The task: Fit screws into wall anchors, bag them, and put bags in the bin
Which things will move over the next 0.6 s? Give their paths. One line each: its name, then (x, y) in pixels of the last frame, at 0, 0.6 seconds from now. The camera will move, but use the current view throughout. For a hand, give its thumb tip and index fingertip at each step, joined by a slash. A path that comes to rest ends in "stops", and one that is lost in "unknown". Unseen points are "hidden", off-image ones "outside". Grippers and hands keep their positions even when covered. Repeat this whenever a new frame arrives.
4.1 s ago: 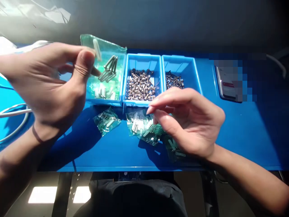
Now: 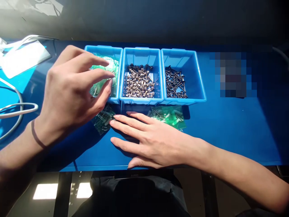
left hand: (111, 87)/(114, 79) (107, 81)/(113, 75)
right hand: (127, 169)/(115, 140) (125, 162)/(117, 132)

